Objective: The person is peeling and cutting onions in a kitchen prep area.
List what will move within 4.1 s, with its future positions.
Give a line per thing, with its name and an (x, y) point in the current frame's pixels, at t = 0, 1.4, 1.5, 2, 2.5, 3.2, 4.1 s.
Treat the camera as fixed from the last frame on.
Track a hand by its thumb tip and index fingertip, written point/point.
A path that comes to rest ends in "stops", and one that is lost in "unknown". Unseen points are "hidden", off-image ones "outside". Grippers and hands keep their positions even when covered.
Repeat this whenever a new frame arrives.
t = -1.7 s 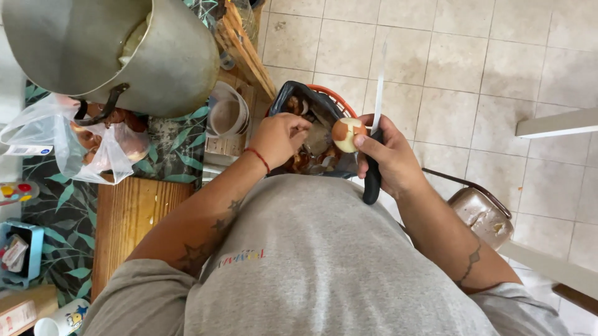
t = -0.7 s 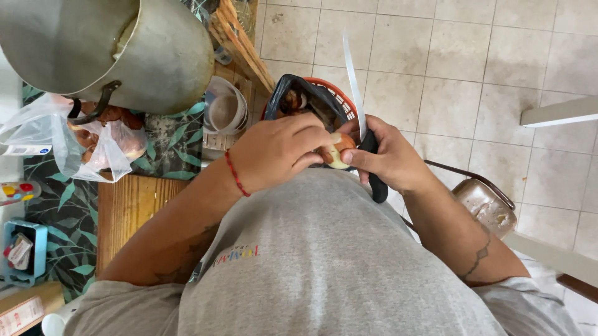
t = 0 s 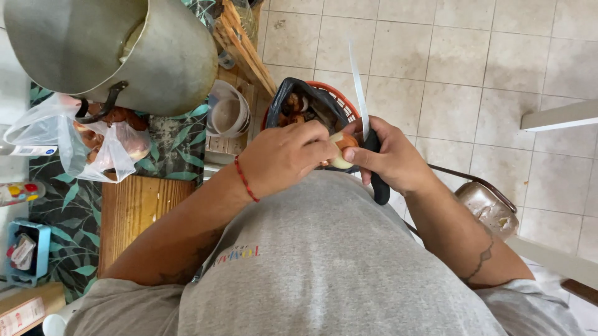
left hand: (326, 158)/(329, 154) (324, 143)/(321, 132) (325, 138)/(322, 130) (323, 133)/(321, 131) (321, 137)/(321, 133) (320, 135)/(322, 136) (316, 137)/(319, 138)

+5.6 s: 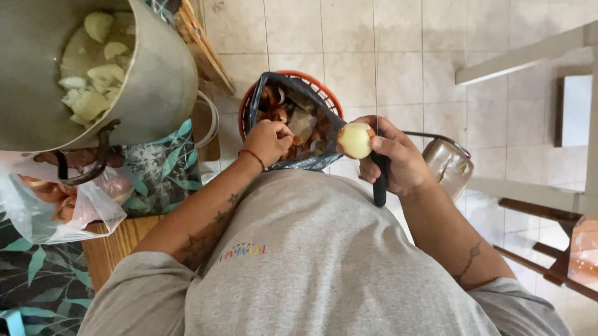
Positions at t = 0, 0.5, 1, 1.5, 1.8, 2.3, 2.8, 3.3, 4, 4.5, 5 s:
small yellow onion: (355, 140) (371, 135) (367, 138) (359, 136) (357, 137) (356, 139) (330, 140) (321, 144) (321, 147) (317, 146) (310, 137)
black-handled kitchen knife: (377, 133) (394, 137) (391, 132) (381, 135) (380, 134) (379, 137) (353, 140) (345, 140) (343, 147) (341, 158) (351, 152)
left hand: (292, 137)/(292, 135) (285, 130)/(289, 127) (290, 130)/(295, 133) (291, 132)/(299, 132) (293, 131)/(296, 129) (289, 131)/(301, 118) (340, 154)/(329, 120) (312, 166)/(324, 121) (319, 173)/(323, 128) (321, 173)/(317, 123) (319, 161)/(310, 114)
right hand: (372, 142)/(355, 124) (389, 133)/(370, 122) (385, 135)/(366, 122) (378, 134)/(364, 129) (377, 133)/(364, 129) (370, 133)/(360, 127) (347, 140)/(338, 139) (345, 158)/(348, 153) (343, 156)/(339, 159) (342, 161)/(341, 169) (352, 158)/(349, 166)

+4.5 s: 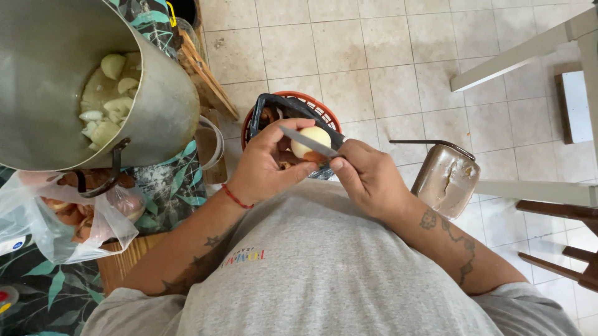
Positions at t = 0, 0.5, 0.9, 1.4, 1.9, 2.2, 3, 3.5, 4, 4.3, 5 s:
small yellow onion: (311, 146) (304, 138) (291, 131) (291, 138) (292, 144) (298, 146) (304, 147) (302, 147) (292, 139) (303, 146) (304, 146)
black-handled kitchen knife: (335, 155) (344, 149) (338, 137) (336, 138) (329, 133) (316, 142) (319, 145) (321, 144) (330, 143) (325, 145) (325, 145)
left hand: (316, 170)/(310, 124) (314, 160)/(303, 116) (288, 132)/(290, 115) (302, 150)/(292, 120) (301, 155)/(294, 126) (305, 160)/(297, 131) (309, 164)/(305, 130) (309, 163)/(301, 131) (298, 153)/(292, 124) (305, 159)/(301, 136) (304, 155)/(304, 137)
right hand: (336, 157)/(336, 167) (345, 154)/(344, 163) (340, 144)/(347, 164) (327, 144)/(334, 146) (330, 133)/(333, 146) (314, 147)/(319, 150) (314, 150)/(321, 155) (314, 151)/(324, 152) (329, 147)/(335, 156) (319, 152)/(324, 150) (321, 152)/(327, 150)

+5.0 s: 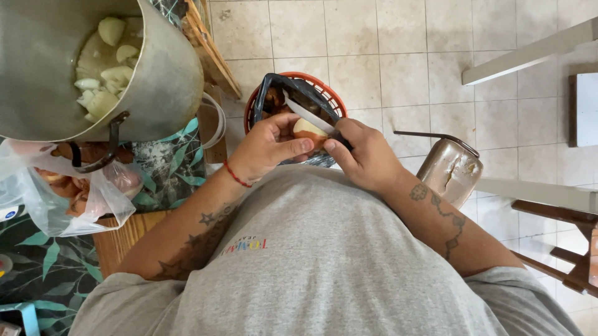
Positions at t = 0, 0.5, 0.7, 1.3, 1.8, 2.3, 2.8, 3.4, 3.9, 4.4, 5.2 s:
small yellow onion: (310, 133) (311, 131) (311, 129) (310, 128) (311, 127) (312, 127) (309, 125) (312, 127) (310, 126) (310, 127) (301, 117)
left hand: (311, 143)/(311, 124) (317, 143)/(313, 121) (318, 147)/(310, 115) (318, 147)/(309, 114) (320, 147)/(306, 108) (318, 144)/(305, 114) (314, 143)/(304, 116) (319, 148)/(310, 114) (315, 145)/(304, 110) (321, 148)/(309, 111) (305, 138)/(295, 105)
right hand: (328, 140)/(334, 139) (329, 137)/(329, 146) (330, 134)/(330, 146) (325, 138)/(331, 139) (328, 135)/(332, 139) (322, 142)/(326, 145) (332, 136)/(333, 136) (330, 135)/(331, 142) (322, 146)/(330, 152) (330, 134)/(332, 134) (331, 144)/(332, 147)

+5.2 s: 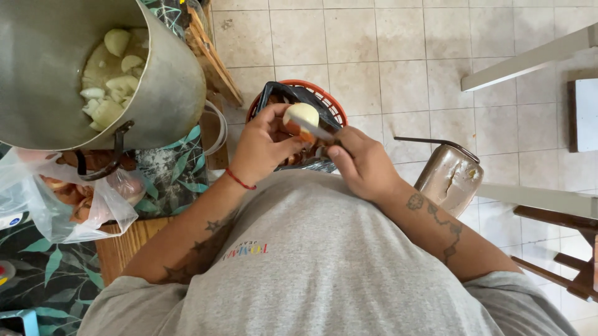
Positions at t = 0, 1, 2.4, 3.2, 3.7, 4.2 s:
small yellow onion: (301, 120) (296, 132) (324, 120) (328, 124) (334, 123) (353, 117)
black-handled kitchen knife: (335, 140) (339, 122) (350, 111) (356, 111) (354, 117) (379, 116)
piece of brown onion skin: hidden (295, 145) (301, 123) (301, 119) (299, 125) (289, 137)
left hand: (305, 141)/(295, 108) (300, 147)/(292, 115) (332, 142)/(300, 118) (317, 135)/(305, 119) (308, 127)/(303, 123) (290, 148)/(291, 145)
right hand: (331, 147)/(331, 150) (328, 135)/(338, 132) (326, 126)/(330, 110) (336, 123)/(326, 113) (335, 124)/(330, 114) (359, 114)/(356, 106)

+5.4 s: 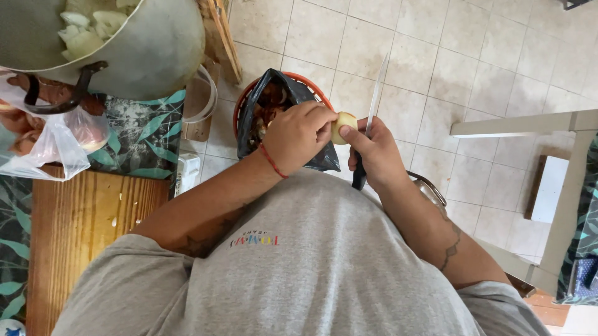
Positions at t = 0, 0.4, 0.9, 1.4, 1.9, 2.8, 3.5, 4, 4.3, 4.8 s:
small yellow onion: (343, 128) (344, 132) (343, 140) (344, 144) (340, 146) (337, 150) (335, 148) stops
black-handled kitchen knife: (369, 126) (370, 129) (366, 137) (363, 139) (359, 141) (358, 145) (355, 141) stops
left hand: (326, 120)/(333, 117) (328, 127)/(337, 123) (333, 136)/(334, 128) (337, 139)/(335, 131) (333, 146)/(332, 134) (322, 148)/(325, 136) (316, 144)/(322, 135) (321, 145)/(323, 137) (318, 142)/(323, 138) (317, 140)/(320, 138)
right hand: (342, 130)/(350, 134) (344, 132)/(351, 135) (340, 140)/(349, 140) (339, 145)/(350, 146) (338, 146)/(348, 147) (337, 149)/(341, 146) (336, 149)/(339, 145) stops

